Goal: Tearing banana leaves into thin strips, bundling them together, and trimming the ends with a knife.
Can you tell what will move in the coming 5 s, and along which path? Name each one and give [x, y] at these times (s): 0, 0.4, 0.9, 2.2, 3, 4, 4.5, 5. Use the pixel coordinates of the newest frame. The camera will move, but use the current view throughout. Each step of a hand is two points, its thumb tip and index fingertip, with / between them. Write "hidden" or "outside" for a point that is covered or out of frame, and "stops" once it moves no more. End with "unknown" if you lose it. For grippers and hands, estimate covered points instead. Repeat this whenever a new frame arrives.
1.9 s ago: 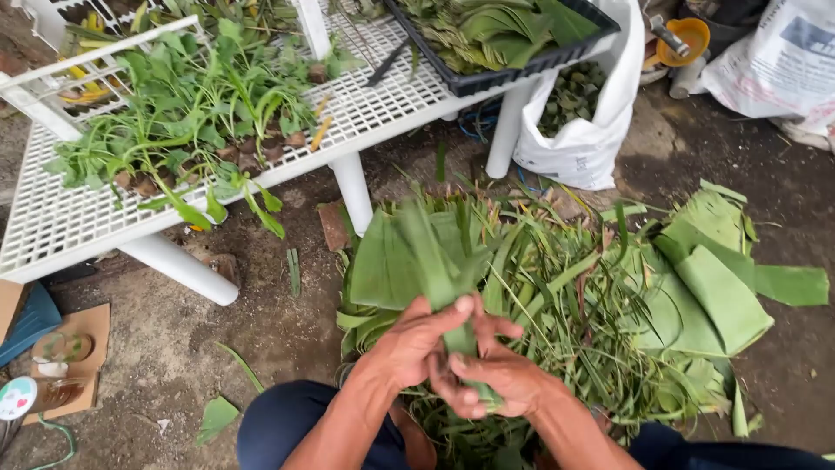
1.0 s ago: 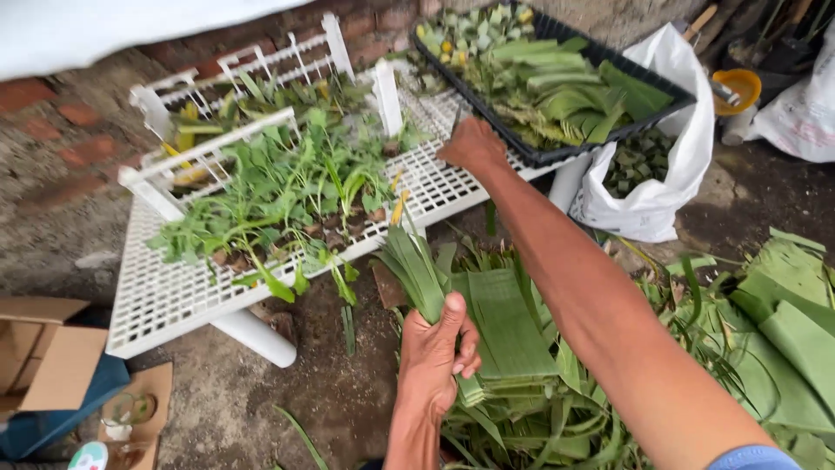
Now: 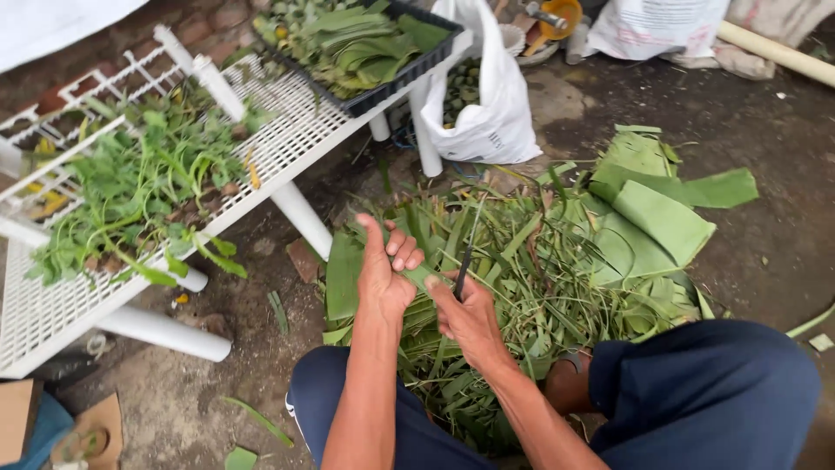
black-handled knife: [466, 258] [511, 207] [506, 237] [504, 207] [523, 196] [500, 182] [511, 178] [514, 179]
bundle of banana leaf strips: [402, 258] [415, 226] [399, 214] [384, 218] stops
left hand: [354, 217]/[385, 228] [412, 218]/[404, 195] [392, 201]/[392, 193] [394, 203]/[386, 197] [395, 204]/[387, 196] stops
right hand: [433, 281]/[431, 282] [512, 221]/[462, 240] [513, 254]/[474, 269] [439, 228]/[472, 258] [450, 224]/[477, 237] [435, 224]/[469, 238] [438, 216]/[481, 223] [440, 216]/[482, 223]

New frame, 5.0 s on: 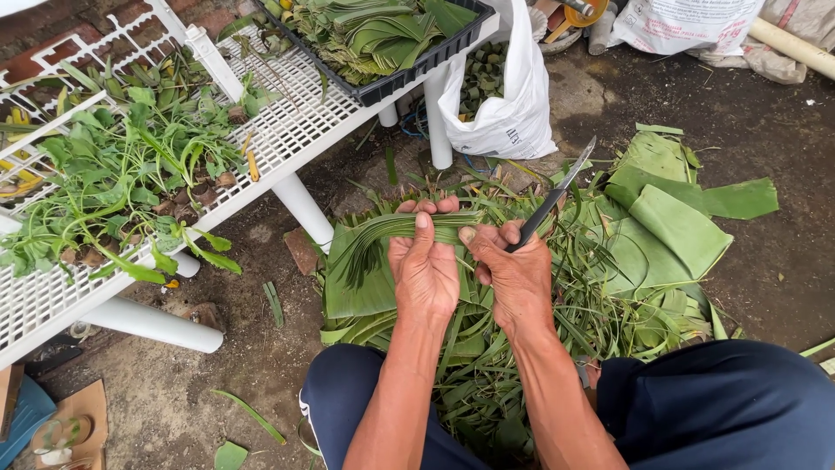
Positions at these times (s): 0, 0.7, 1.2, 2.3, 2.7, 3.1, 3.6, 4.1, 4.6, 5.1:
black-handled knife: [553, 197] [536, 205] [534, 218] [457, 225] [452, 237] [449, 230] [460, 230] [511, 225] [514, 232] [494, 268]
bundle of banana leaf strips: [407, 227] [413, 225] [399, 228] [395, 234] [393, 233] [392, 232] [394, 231] [393, 231] [395, 234] [393, 240]
left hand: [423, 216]/[411, 204] [432, 219]/[418, 202] [395, 215]/[389, 203] [400, 222]/[399, 213] [396, 220]/[400, 213] [398, 222]/[399, 209] [405, 227]/[402, 207] [432, 261]/[428, 223] [433, 259]/[429, 223] [416, 261]/[421, 229]
right hand: [465, 231]/[512, 241] [468, 237]/[503, 238] [539, 233]/[503, 255] [460, 262]/[447, 271] [452, 266]/[440, 273] [463, 264]/[446, 265] [469, 266]/[451, 266] [483, 262]/[476, 277] [466, 266]/[492, 285] [453, 303]/[467, 319]

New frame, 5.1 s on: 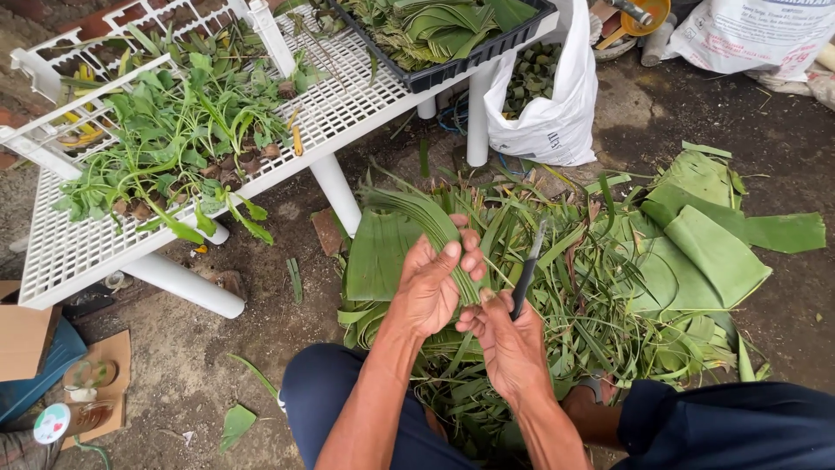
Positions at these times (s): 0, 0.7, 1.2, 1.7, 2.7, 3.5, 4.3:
black-handled knife: [530, 266] [553, 264] [587, 256] [490, 297] [495, 284] [467, 278] [507, 272]
bundle of banana leaf strips: [433, 227] [510, 295] [492, 301] [483, 330] [425, 256] [420, 259] [453, 257]
left hand: [456, 248]/[463, 219] [495, 321]/[497, 309] [487, 323]/[477, 309] [483, 357]/[480, 345] [427, 256]/[436, 243] [421, 254]/[430, 247] [451, 273]/[457, 263]
right hand: [484, 297]/[498, 314] [503, 279]/[535, 283] [562, 269]/[562, 279] [484, 329]/[486, 323] [485, 308]/[473, 311] [442, 312]/[455, 317] [520, 266]/[506, 302]

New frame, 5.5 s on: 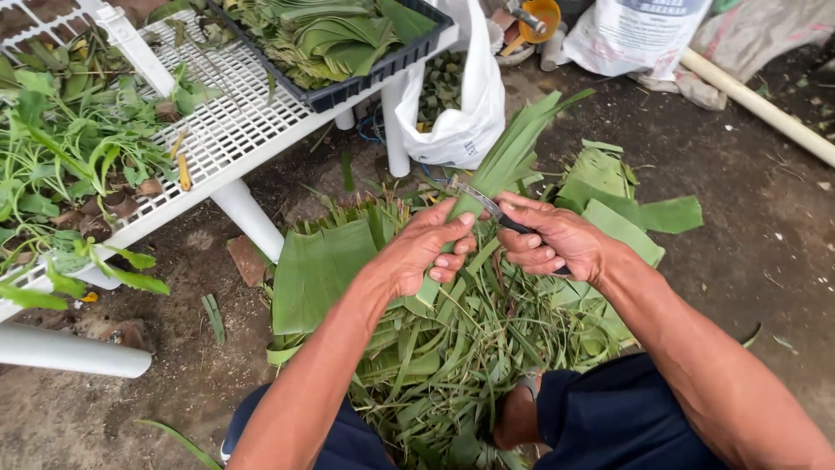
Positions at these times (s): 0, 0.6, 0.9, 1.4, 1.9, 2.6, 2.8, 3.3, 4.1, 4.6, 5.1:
black-handled knife: [497, 214] [465, 185] [462, 188] [457, 197] [460, 212] [446, 218] [436, 218] [408, 217] [463, 267] [479, 286] [465, 270]
bundle of banana leaf strips: [483, 189] [447, 163] [445, 165] [445, 176] [450, 187] [448, 193] [404, 269] [409, 286] [419, 324] [403, 366] [401, 311]
left hand: [471, 217]/[473, 200] [439, 184]/[437, 179] [435, 188]/[432, 182] [399, 168]/[455, 202] [400, 184]/[458, 218] [391, 185]/[455, 232] [402, 200]/[433, 232] [430, 252]/[434, 249] [448, 301]/[453, 294] [439, 356]/[438, 354] [401, 268]/[403, 265]
right hand: [511, 207]/[487, 188] [477, 177]/[456, 160] [472, 181]/[452, 164] [468, 195]/[447, 179] [473, 207]/[447, 189] [471, 226]/[444, 214] [468, 230]/[424, 197] [474, 236]/[422, 207] [477, 276]/[468, 284] [501, 308]/[490, 308] [470, 264]/[465, 273]

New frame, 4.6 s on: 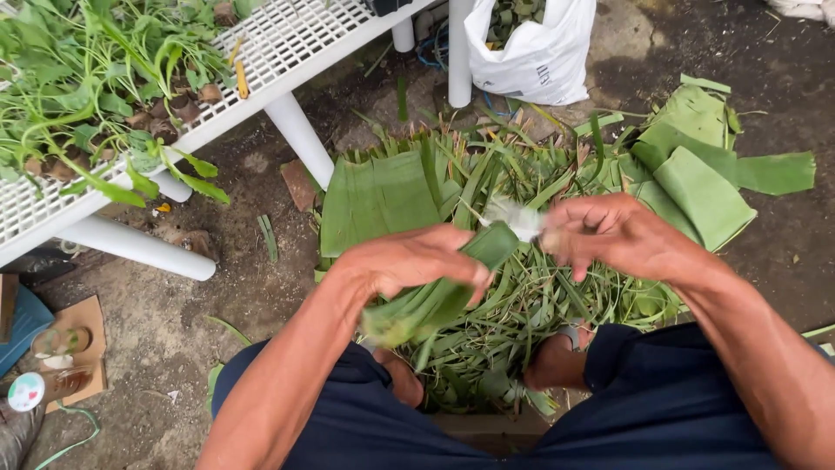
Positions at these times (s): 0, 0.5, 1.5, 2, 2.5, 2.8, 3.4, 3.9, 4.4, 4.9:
black-handled knife: [532, 223] [519, 204] [491, 162] [570, 126] [600, 141] [596, 188] [589, 142] [508, 161] [542, 140] [568, 112]
bundle of banana leaf strips: [440, 290] [445, 237] [466, 167] [528, 131] [561, 146] [558, 175] [555, 143] [483, 152] [444, 144] [487, 174]
short stack of cut banana leaf strips: hidden hidden hidden [438, 146] [370, 4] outside outside stops
left hand: [478, 285]/[477, 284] [450, 192]/[453, 190] [468, 141]/[471, 130] [369, 78]/[462, 99] [365, 49]/[382, 39] outside outside [487, 106]/[503, 121] [419, 93]/[455, 108] [476, 127]/[521, 148]
right hand: [553, 249]/[540, 248] [526, 195]/[518, 206] [473, 213]/[487, 203] [529, 174]/[529, 171] [555, 180]/[562, 195] [550, 222]/[550, 211] [541, 175]/[562, 191] [487, 204]/[483, 201] [514, 163]/[513, 167] [538, 137]/[538, 121]

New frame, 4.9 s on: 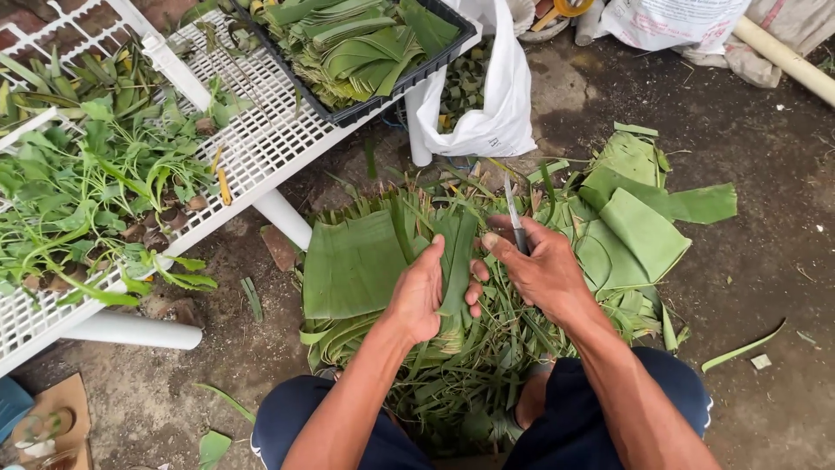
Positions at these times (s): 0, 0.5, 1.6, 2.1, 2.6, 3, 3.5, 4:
black-handled knife: [515, 221] [507, 221] [503, 230] [481, 273] [491, 256] [459, 253] [468, 294] [468, 279]
bundle of banana leaf strips: [453, 272] [459, 281] [450, 261] [416, 225] [394, 213] [393, 224] [377, 243] [388, 253]
left hand: [439, 233]/[480, 245] [469, 257]/[482, 264] [468, 269]/[431, 221] [410, 219]/[425, 196] [382, 207]/[389, 175] [382, 217]/[393, 184] [367, 240]/[382, 200] [378, 252]/[396, 212]
right hand: [493, 244]/[492, 225] [491, 250]/[491, 247] [480, 266]/[480, 256] [458, 269]/[460, 252] [512, 238]/[475, 266] [471, 264]/[444, 287] [473, 316]/[441, 311] [471, 303]/[439, 300]

